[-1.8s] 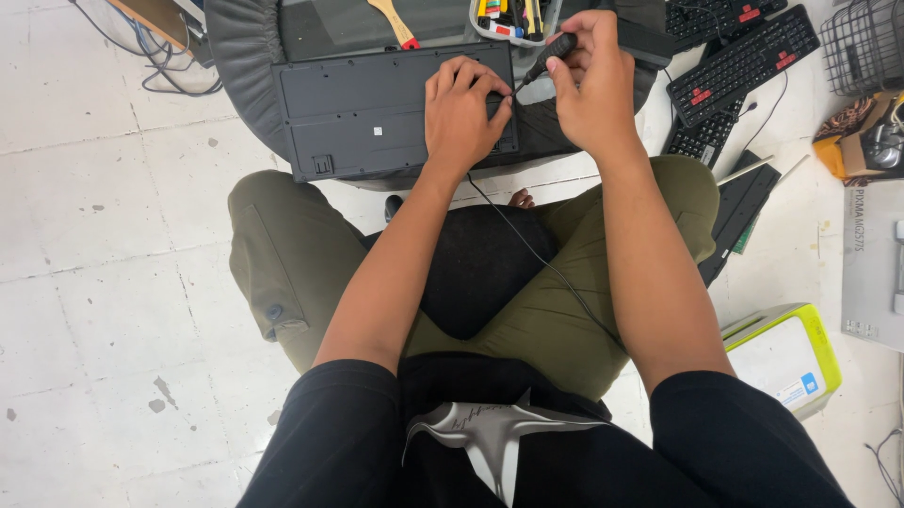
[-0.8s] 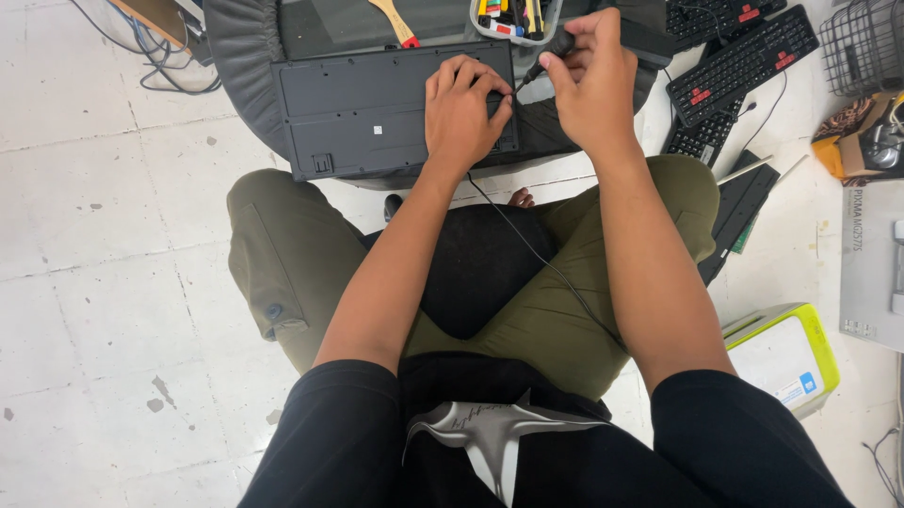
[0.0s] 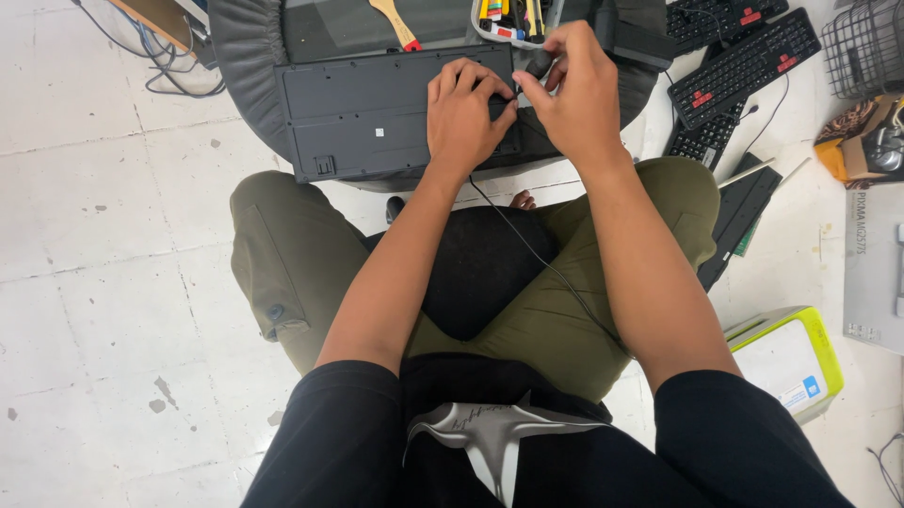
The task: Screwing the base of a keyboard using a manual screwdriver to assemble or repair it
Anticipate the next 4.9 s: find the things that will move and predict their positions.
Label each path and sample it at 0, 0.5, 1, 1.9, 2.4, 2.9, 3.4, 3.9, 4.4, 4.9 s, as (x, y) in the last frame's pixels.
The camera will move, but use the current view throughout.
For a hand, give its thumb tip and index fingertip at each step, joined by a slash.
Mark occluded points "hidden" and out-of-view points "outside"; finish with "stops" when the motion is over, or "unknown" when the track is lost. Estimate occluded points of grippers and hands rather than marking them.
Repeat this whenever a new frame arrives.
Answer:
right hand: (517, 75)/(548, 56) (548, 54)/(539, 33) (541, 62)/(531, 43) (520, 70)/(549, 69) (535, 66)/(545, 35) (540, 63)/(548, 37) (539, 63)/(547, 39) (540, 61)/(549, 36) (530, 63)/(554, 52) (515, 70)/(545, 55)

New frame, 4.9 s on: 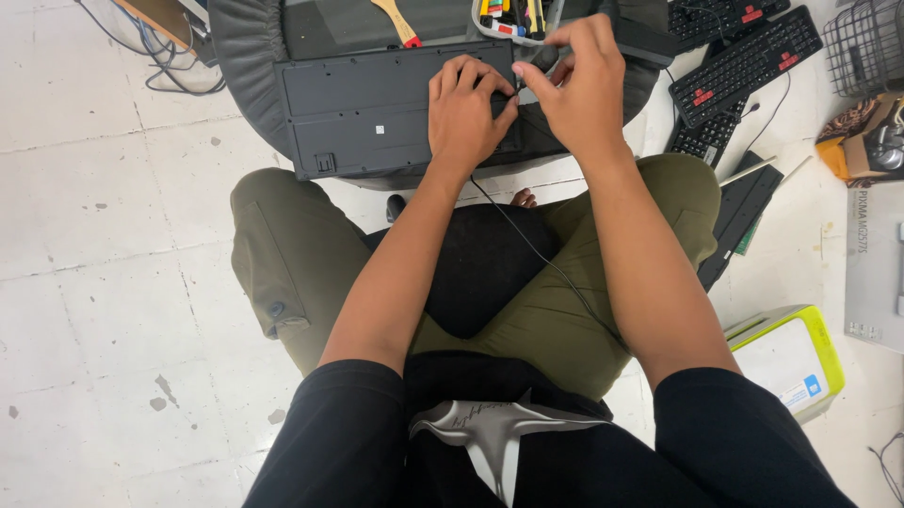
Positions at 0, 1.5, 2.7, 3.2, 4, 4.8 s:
right hand: (517, 66)/(547, 50) (563, 51)/(559, 38) (565, 52)/(560, 38) (563, 50)/(561, 38) (554, 62)/(547, 46) (556, 58)/(550, 45)

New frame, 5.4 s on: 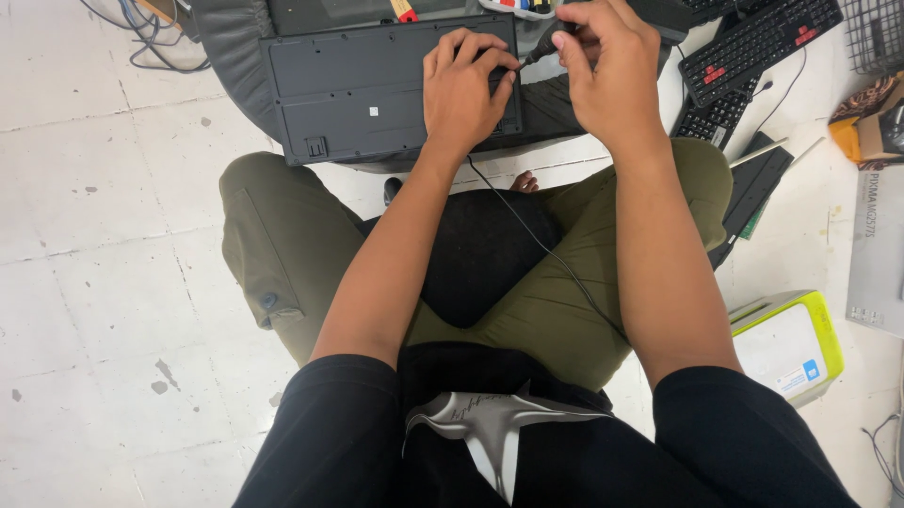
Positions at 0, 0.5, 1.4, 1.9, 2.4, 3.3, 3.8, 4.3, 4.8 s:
right hand: (562, 33)/(557, 17) (546, 29)/(558, 9) (526, 29)/(560, 32) (531, 23)/(555, 22) (532, 26)/(538, 12) (521, 32)/(558, 35) (511, 42)/(540, 30) (528, 37)/(530, 21) (526, 15)/(548, 11)

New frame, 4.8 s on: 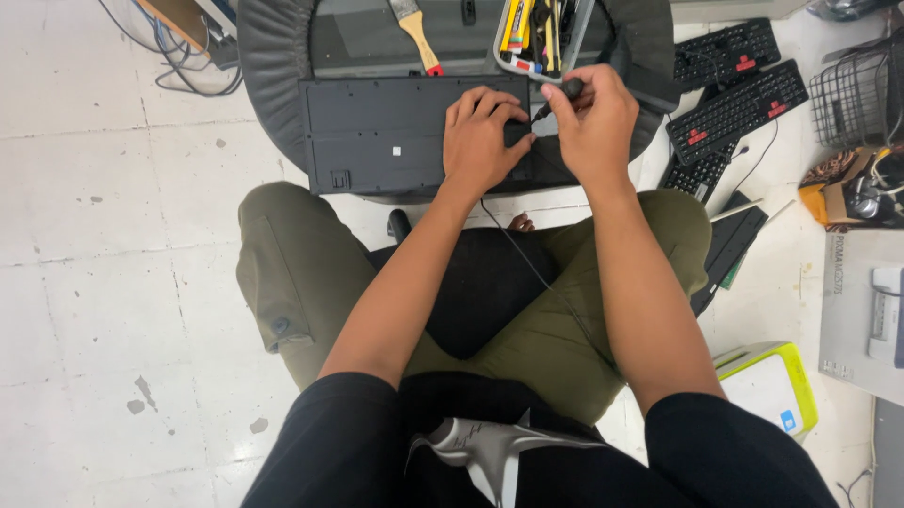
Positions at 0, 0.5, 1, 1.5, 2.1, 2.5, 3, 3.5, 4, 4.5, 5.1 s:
black-handled screwdriver: (558, 97) (578, 48) (591, 22) (591, 34) (588, 42) (566, 42) (554, 41) (548, 43) (569, 39) (555, 42) (544, 47)
left hand: (531, 136)/(521, 119) outside unknown
right hand: (546, 86)/(565, 85) (570, 36)/(584, 34) (585, 7)/(596, 6) (598, 13)/(609, 14) (605, 18)/(607, 16) (589, 11)/(589, 10) (572, 11)/(572, 11) (557, 32)/(559, 5) (573, 23)/(582, 9) (551, 34)/(556, 23) (531, 47)/(537, 34)

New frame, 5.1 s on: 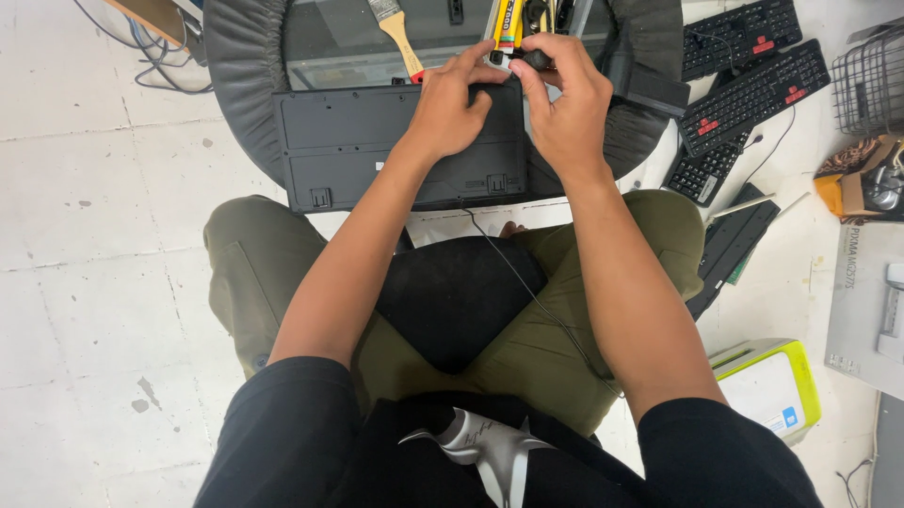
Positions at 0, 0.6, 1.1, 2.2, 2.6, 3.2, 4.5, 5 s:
black-handled screwdriver: (533, 61) (530, 61) (517, 69) (515, 61) (520, 60) (515, 64) (510, 66) (518, 62)
left hand: (479, 96)/(492, 41) (503, 101)/(497, 49) (499, 95)/(493, 57) (503, 107)/(485, 58) (502, 108)/(486, 60) stops
right hand: (518, 60)/(525, 46) (519, 60)/(525, 47) (528, 60)/(519, 23) (508, 56)/(511, 40) (517, 49)/(519, 37) (513, 55)/(513, 41) (519, 56)/(504, 38) (508, 60)/(505, 40)

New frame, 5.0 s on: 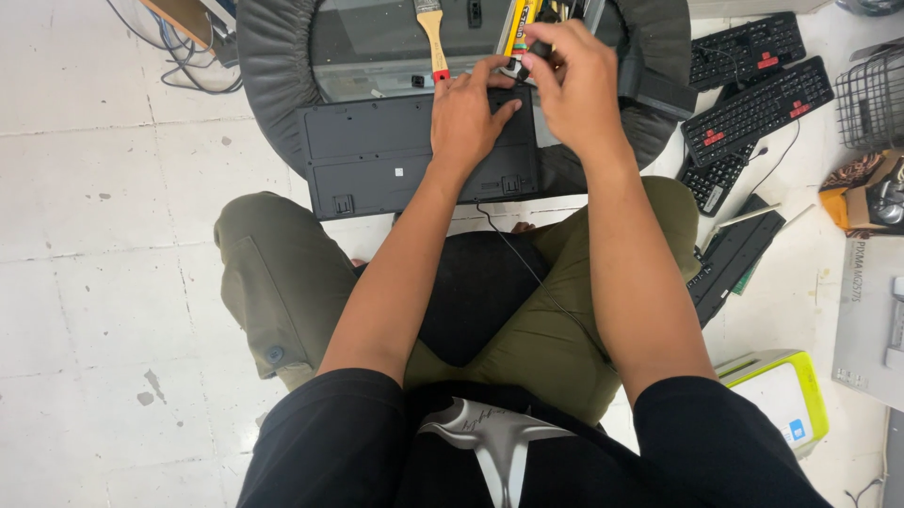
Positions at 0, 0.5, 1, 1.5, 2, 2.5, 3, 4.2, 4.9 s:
black-handled screwdriver: (534, 55) (535, 55) (532, 59) (548, 46) (576, 33) (571, 17) (539, 47) (507, 147) (484, 148)
left hand: (515, 103)/(504, 64) (515, 105)/(504, 65) (515, 104)/(505, 65) (404, 53)/(392, 43) (420, 46)/(422, 33) (447, 4)/(450, 6) unknown
right hand: (525, 54)/(522, 34) (525, 52)/(530, 37) (522, 60)/(529, 39) (541, 42)/(554, 30) (562, 28)/(579, 12) (557, 17)/(571, 2) (548, 15)/(565, 35) (532, 129)/(529, 119) (506, 130)/(510, 117)

